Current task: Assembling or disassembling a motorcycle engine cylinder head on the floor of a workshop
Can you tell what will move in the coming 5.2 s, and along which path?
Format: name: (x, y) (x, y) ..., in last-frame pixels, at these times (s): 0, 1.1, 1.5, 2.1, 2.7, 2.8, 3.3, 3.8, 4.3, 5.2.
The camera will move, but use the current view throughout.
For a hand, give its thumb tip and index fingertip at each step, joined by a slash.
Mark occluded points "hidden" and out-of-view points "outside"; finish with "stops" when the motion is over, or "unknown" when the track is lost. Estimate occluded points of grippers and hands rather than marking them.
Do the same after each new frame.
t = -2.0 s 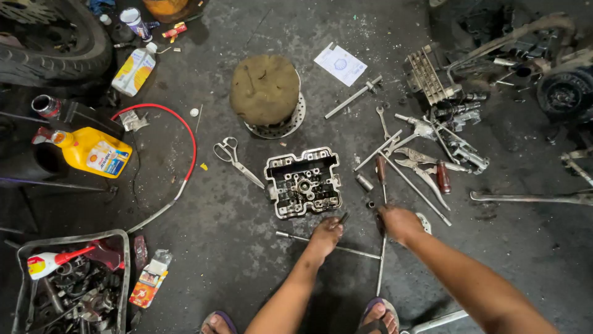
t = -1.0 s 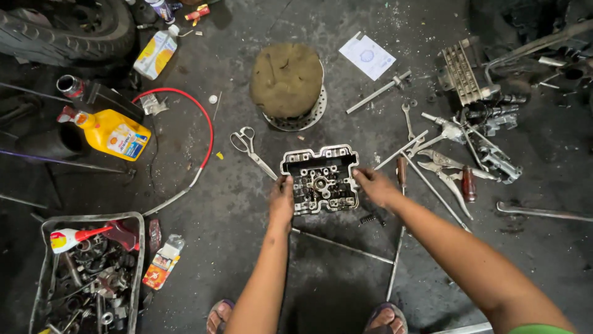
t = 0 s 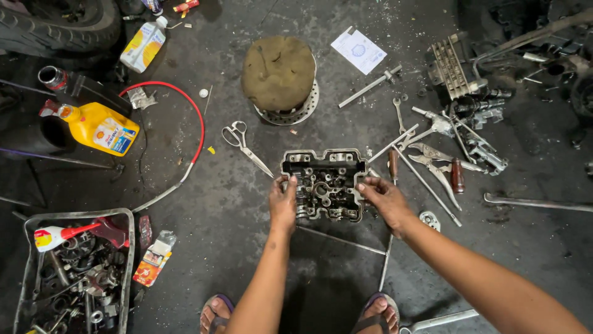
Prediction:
motorcycle cylinder head: (323, 186) (326, 186) (329, 187) (325, 176) (310, 179) (308, 179) (300, 177) (310, 191) (327, 195) (322, 199)
left hand: (293, 176)/(290, 178) (293, 179)/(288, 177) (297, 178)/(291, 177) (294, 172)/(289, 172) (283, 180)/(283, 180) (280, 180)/(282, 182) (294, 172)/(292, 163) (268, 169)/(261, 162) (319, 172)/(308, 158) (333, 157)/(323, 168)
right hand: (359, 185)/(366, 181) (363, 191)/(364, 184) (367, 188)/(365, 185) (358, 170)/(364, 176) (326, 167)/(343, 172) (322, 167)/(340, 172) (291, 163)/(311, 165) (323, 185)/(331, 168) (357, 195)/(351, 172) (340, 200)/(352, 179)

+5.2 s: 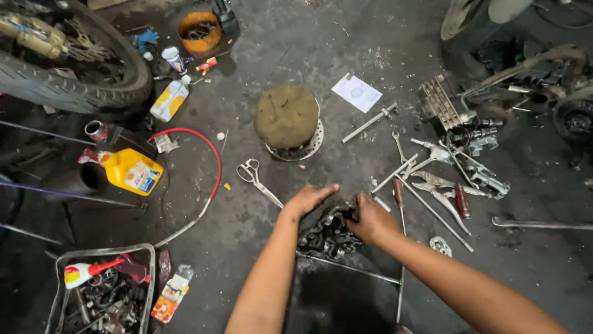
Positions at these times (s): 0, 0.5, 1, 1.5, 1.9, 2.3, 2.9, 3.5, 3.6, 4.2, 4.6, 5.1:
motorcycle cylinder head: (331, 228) (331, 230) (331, 228) (339, 232) (341, 232) (339, 232) (337, 232) (336, 226) (335, 227) (339, 228) (338, 225) (315, 219)
left hand: (338, 187)/(330, 197) (327, 185)/(325, 197) (319, 181)/(319, 194) (312, 216)/(320, 212) (320, 203)/(327, 214) (327, 211)/(328, 214) (286, 183)/(285, 178) (334, 185)/(334, 175) (334, 186)/(334, 176) (353, 209)/(348, 190) (339, 206)/(343, 190) (303, 199)/(309, 182)
right hand: (348, 227)/(358, 207) (347, 226)/(354, 204) (350, 227)/(354, 204) (364, 233)/(362, 206) (368, 231)/(366, 206) (369, 234)/(367, 209) (363, 233)/(362, 209) (346, 219)/(355, 201) (344, 220)/(355, 202) (359, 207)/(360, 199) (394, 235)/(394, 233) (390, 229)/(393, 229)

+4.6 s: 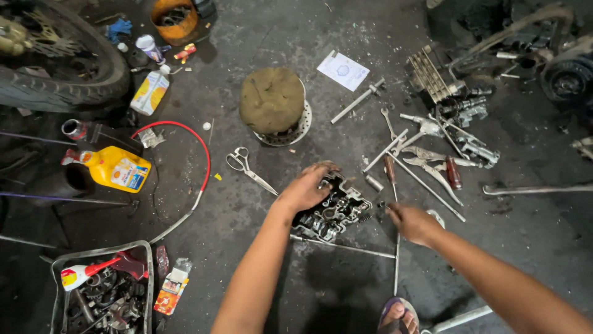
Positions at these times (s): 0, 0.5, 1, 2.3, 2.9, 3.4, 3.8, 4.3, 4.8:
motorcycle cylinder head: (332, 208) (309, 204) (302, 202) (310, 202) (302, 207) (296, 209) (298, 213) (294, 214) (287, 210)
left hand: (332, 188)/(335, 172) (295, 185)/(300, 167) (283, 181)/(287, 163) (299, 181)/(301, 164) (287, 191)/(293, 177) (272, 196)/(269, 179) (272, 199)/(266, 189) (263, 181)/(262, 187) (258, 174)/(259, 175)
right hand: (389, 213)/(389, 211) (385, 207)/(389, 207) (381, 203)/(386, 198) (323, 193)/(328, 174) (326, 186)/(324, 193) (317, 193)/(315, 193) (319, 202)/(317, 201) (319, 211)/(314, 206) (324, 180)/(320, 178)

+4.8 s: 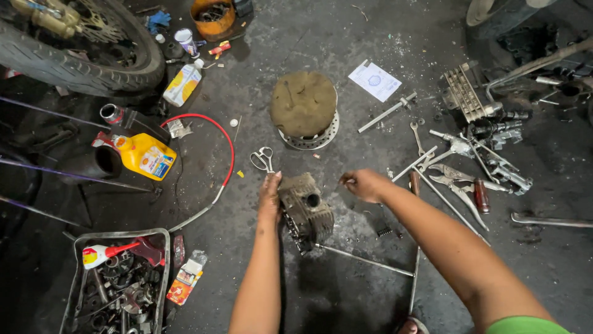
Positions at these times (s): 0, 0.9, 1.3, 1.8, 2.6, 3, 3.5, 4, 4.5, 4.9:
dark engine valve: (345, 182) (339, 192) (326, 182) (339, 184) (391, 204) stops
left hand: (279, 173)/(280, 174) (289, 183)/(276, 170) (282, 189)/(266, 181) (291, 183)/(277, 173) (294, 181)/(281, 171) (297, 181)/(283, 170) (302, 182)/(291, 170) (292, 186)/(283, 172) (300, 189)/(290, 174) (310, 189)/(300, 173)
right hand: (347, 185)/(342, 184) (338, 197)/(336, 194) (323, 186)/(326, 185) (337, 190)/(340, 189) (407, 238)/(406, 234) (407, 242)/(405, 241) (338, 215)/(335, 207) (323, 226)/(327, 222) (327, 228)/(330, 224) (337, 228)/(336, 227)

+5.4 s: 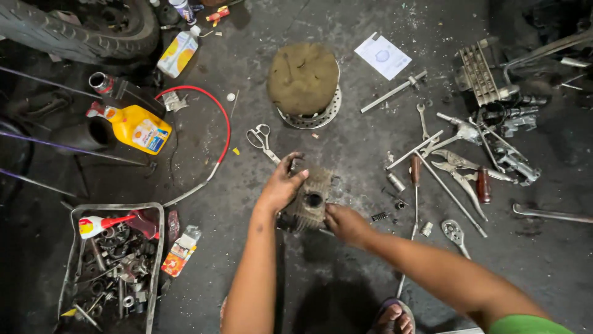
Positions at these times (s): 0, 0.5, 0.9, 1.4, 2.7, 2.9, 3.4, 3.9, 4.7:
dark engine valve: hidden (322, 212) (331, 218) (375, 175) (387, 158) (382, 156) (391, 152) (394, 158) (403, 162)
left hand: (307, 172)/(301, 154) (307, 174)/(297, 154) (304, 170)/(296, 152) (301, 170)/(292, 152) (318, 169)/(313, 149) stops
right hand: (321, 217)/(321, 212) (324, 217)/(328, 219) (339, 223)/(337, 227) (374, 184)/(370, 182) (390, 170)/(396, 164) (382, 168)/(388, 164) (393, 169)/(403, 159) (399, 169)/(395, 158) (410, 166)/(418, 161)

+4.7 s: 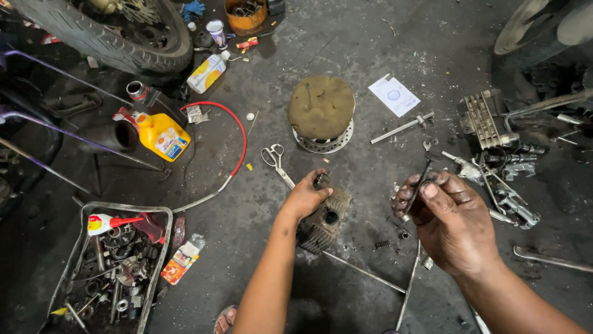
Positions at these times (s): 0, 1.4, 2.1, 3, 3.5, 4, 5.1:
dark engine valve: (418, 186) (434, 182) (423, 172) (414, 180) (384, 213) (378, 214) (378, 214)
right hand: (424, 191)/(432, 186) (436, 193)/(428, 192) (415, 194)/(419, 180) (412, 194)/(413, 178) (383, 217)/(382, 215) (399, 223)/(400, 227) (449, 166)/(437, 169)

